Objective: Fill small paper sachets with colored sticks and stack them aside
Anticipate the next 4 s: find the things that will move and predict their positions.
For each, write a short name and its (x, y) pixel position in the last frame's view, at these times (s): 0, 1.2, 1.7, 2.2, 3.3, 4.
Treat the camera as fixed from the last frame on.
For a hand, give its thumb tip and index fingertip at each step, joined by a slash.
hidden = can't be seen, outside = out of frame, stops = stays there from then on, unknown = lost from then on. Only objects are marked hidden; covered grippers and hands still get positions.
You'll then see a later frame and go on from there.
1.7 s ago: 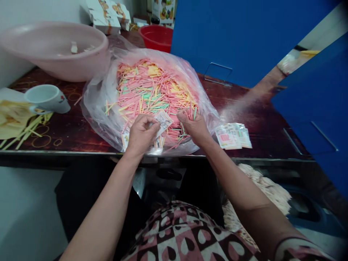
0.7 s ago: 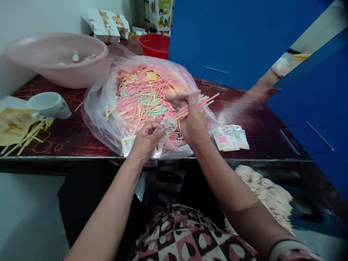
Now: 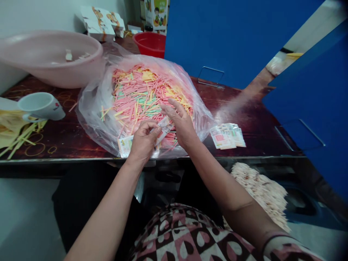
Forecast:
small printed sachet: (165, 128) (213, 129) (215, 133) (219, 139) stops
small printed sachet: hidden hidden hidden (155, 140) (149, 130) (153, 132)
left hand: (161, 129)/(157, 130) (143, 138)/(141, 138) (140, 139)/(138, 142) (158, 140)/(152, 126) (143, 131)/(144, 132) (150, 130)/(151, 134)
right hand: (163, 105)/(160, 101) (213, 121)/(210, 119) (199, 124)/(195, 123) (162, 135)/(170, 143) (169, 126)/(168, 127) (168, 120)/(170, 125)

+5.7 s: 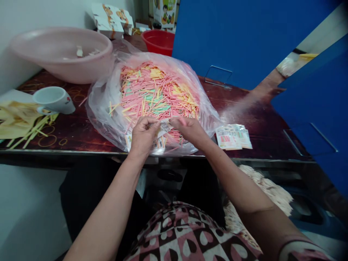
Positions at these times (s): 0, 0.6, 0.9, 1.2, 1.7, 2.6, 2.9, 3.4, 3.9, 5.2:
small printed sachet: (164, 128) (169, 127) (169, 128) (172, 127) (170, 126) (206, 125) (229, 135) (227, 138) stops
small printed sachet: hidden hidden hidden hidden hidden hidden hidden (161, 137) (169, 132) (169, 147)
left hand: (159, 123)/(158, 124) (170, 124)/(164, 124) (171, 126)/(166, 126) (172, 126)/(167, 127) (171, 124)/(164, 125) (158, 131)/(157, 127) (147, 136)/(146, 134) (158, 132)/(156, 135) (169, 132)/(163, 121) (167, 145)/(166, 149)
right hand: (172, 116)/(175, 128) (187, 95)/(165, 104) (184, 96)/(163, 108) (185, 98)/(163, 108) (176, 106)/(167, 99) (205, 125)/(202, 124) (232, 133)/(233, 127) (174, 132)/(172, 131) (172, 131)/(173, 129) (171, 138)/(171, 134)

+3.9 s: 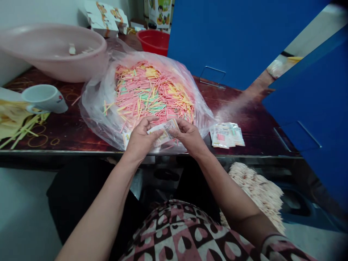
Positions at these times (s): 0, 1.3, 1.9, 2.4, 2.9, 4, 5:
small printed sachet: (164, 130) (165, 146) (162, 146) (164, 141) (166, 132) (171, 117) (170, 119)
left hand: (164, 130)/(158, 119) (162, 143)/(162, 147) (161, 143)/(160, 146) (161, 140)/(160, 143) (163, 131)/(162, 133) (166, 118)/(167, 123) (168, 118)/(163, 120)
right hand: (167, 129)/(168, 127) (167, 136)/(166, 133) (164, 135)/(163, 135) (168, 132)/(165, 131) (171, 124)/(171, 127) (170, 121)/(167, 125) (164, 115)/(168, 121)

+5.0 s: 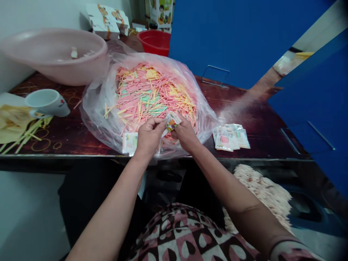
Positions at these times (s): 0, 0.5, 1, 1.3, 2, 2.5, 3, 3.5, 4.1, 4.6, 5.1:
small printed sachet: (171, 122) (166, 124) (167, 129) (168, 128) (170, 132) (174, 129) (172, 128) (171, 130) (169, 124) (187, 128) (228, 136)
bunch of colored sticks: hidden (185, 123) (185, 120) (186, 122) (180, 133) (206, 110) (192, 117) (187, 120) hidden hidden hidden
left hand: (169, 122)/(164, 124) (165, 124)/(158, 123) (165, 126)/(160, 126) (165, 125)/(159, 125) (166, 128)/(164, 129) (171, 127)/(165, 126) (172, 128)/(165, 127) (172, 126)/(165, 128) (167, 122)/(159, 120) (169, 131)/(163, 121) (143, 136)/(143, 135)
right hand: (165, 118)/(169, 124) (185, 106)/(184, 113) (169, 122)/(175, 124) (172, 123)/(177, 123) (168, 135)/(174, 140) (215, 84)/(190, 107) (192, 99)/(174, 114) (186, 104)/(168, 117) (166, 123)/(166, 125) (183, 127)/(179, 130) (230, 135)/(229, 133)

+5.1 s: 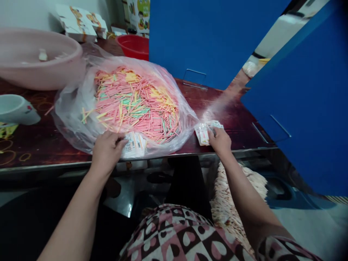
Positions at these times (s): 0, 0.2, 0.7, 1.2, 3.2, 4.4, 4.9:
small printed sachet: hidden hidden (146, 140) (146, 136) (156, 127) (145, 121) (146, 126)
left hand: (126, 140)/(125, 139) (124, 138)/(125, 140) (145, 138)/(143, 138) (143, 132)/(142, 135) (154, 126)/(152, 130) (141, 122)/(136, 122) (144, 124)/(138, 124)
right hand: (209, 132)/(209, 130) (210, 130)/(214, 123) (146, 135)/(151, 141) (146, 127)/(157, 138) (148, 134)/(144, 133) (150, 112)/(154, 121) (147, 116)/(156, 125)

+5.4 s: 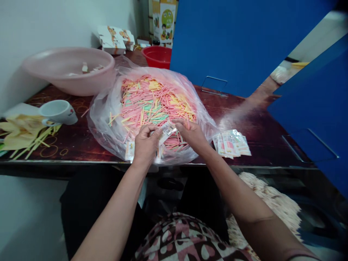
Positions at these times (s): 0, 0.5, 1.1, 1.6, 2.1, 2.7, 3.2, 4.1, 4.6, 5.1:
small printed sachet: (166, 131) (170, 132) (168, 135) (166, 133) (171, 134) (163, 128) (192, 134) hidden hidden hidden
bunch of colored sticks: (183, 123) (200, 111) hidden hidden hidden hidden hidden hidden hidden hidden
left hand: (162, 129)/(159, 130) (167, 129)/(163, 130) (167, 127)/(162, 131) (163, 125)/(160, 128) (174, 133)/(166, 126) (169, 129)/(156, 121) (192, 144)/(178, 145) unknown
right hand: (173, 122)/(171, 127) (201, 93)/(174, 98) (170, 113)/(164, 110) (176, 114)/(164, 111) (174, 125)/(175, 113) (178, 114)/(175, 114) (195, 122)/(192, 130) unknown

